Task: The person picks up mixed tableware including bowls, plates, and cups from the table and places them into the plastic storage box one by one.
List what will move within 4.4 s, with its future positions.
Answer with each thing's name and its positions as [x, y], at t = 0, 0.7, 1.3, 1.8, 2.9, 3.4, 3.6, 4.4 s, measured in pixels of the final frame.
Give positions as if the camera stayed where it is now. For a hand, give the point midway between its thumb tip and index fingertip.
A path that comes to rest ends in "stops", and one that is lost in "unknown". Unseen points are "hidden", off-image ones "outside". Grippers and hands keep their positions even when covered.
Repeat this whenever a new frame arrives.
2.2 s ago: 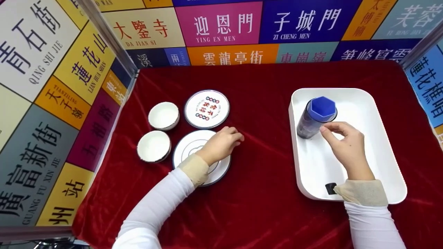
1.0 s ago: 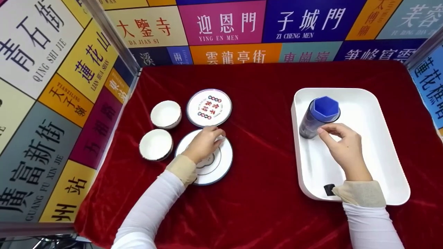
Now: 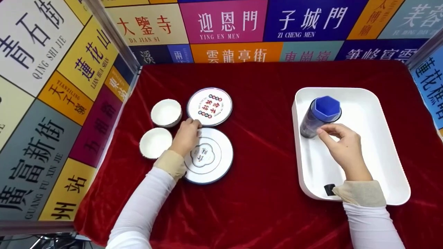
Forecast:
large white plate with blue rim and flower outline: [204, 156] [204, 156] [205, 155] [211, 154] [223, 148] [228, 146] [229, 145] [239, 143]
left hand: [205, 126] [202, 129] [205, 126] [207, 126] [214, 123] [216, 122] [218, 121] [223, 123]

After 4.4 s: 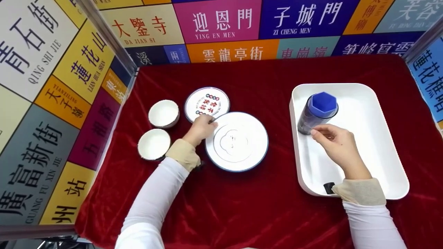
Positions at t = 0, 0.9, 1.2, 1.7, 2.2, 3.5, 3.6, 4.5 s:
large white plate with blue rim and flower outline: [237, 142] [249, 144] [256, 144] [263, 144] [270, 146] [279, 150] [280, 149] [295, 152]
left hand: [221, 122] [233, 122] [239, 121] [245, 121] [252, 122] [260, 125] stops
right hand: [315, 128] [310, 128] [307, 128] [304, 128] [303, 127] [308, 130] [309, 130] [325, 130]

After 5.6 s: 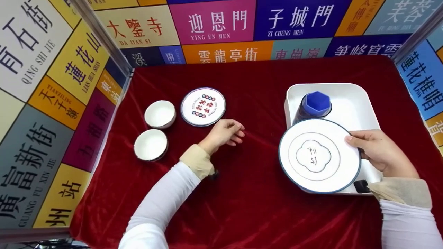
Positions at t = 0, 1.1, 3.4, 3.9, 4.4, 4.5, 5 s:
large white plate with blue rim and flower outline: [319, 156] [337, 155] hidden hidden [331, 160] stops
left hand: [246, 125] [243, 125] [232, 129] [228, 130] [221, 129] [219, 129] [214, 127]
right hand: [344, 133] [361, 134] unknown

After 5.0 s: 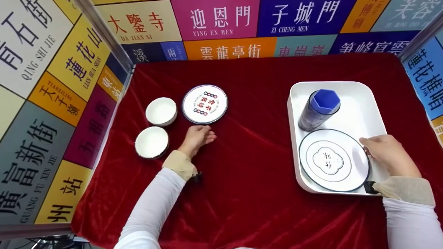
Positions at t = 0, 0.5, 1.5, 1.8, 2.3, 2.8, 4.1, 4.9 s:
small white plate with red characters: [205, 104] [205, 104] [205, 104] [205, 104] [205, 104] [205, 104] [207, 105] [219, 106]
left hand: [215, 125] [210, 122] [202, 117] [201, 116] [202, 117] [201, 118] [203, 116] [210, 116]
right hand: [367, 138] [358, 134] [347, 137] stops

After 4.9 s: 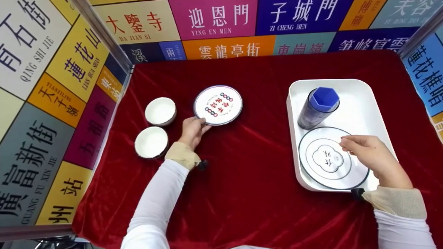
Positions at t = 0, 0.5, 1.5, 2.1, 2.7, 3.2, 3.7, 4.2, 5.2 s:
small white plate with red characters: [218, 105] [226, 109] [241, 116] [251, 122] [260, 126] [264, 129] [270, 131] [278, 135] [286, 139]
left hand: [210, 115] [216, 117] [226, 120] [234, 123] [242, 126] [245, 128] [250, 129] [257, 131] [264, 136]
right hand: [345, 136] [343, 137] [341, 137] [335, 133] [327, 130] [323, 129] [321, 129] [316, 129] [317, 129]

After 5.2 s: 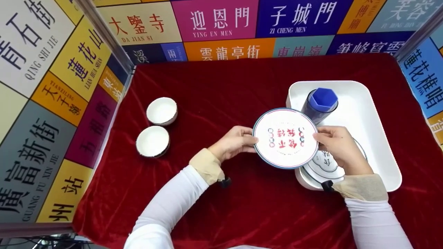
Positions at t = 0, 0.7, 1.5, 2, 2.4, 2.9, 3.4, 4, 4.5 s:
small white plate with red characters: [285, 138] [292, 141] [313, 145] [323, 146] [331, 149] [335, 152] [336, 154] stops
left hand: [265, 135] [268, 137] [256, 131] [251, 130] [250, 131] [251, 131] [244, 131] [242, 131] [241, 132]
right hand: [316, 129] [323, 127] [340, 126] [348, 123] [355, 124] [358, 127] stops

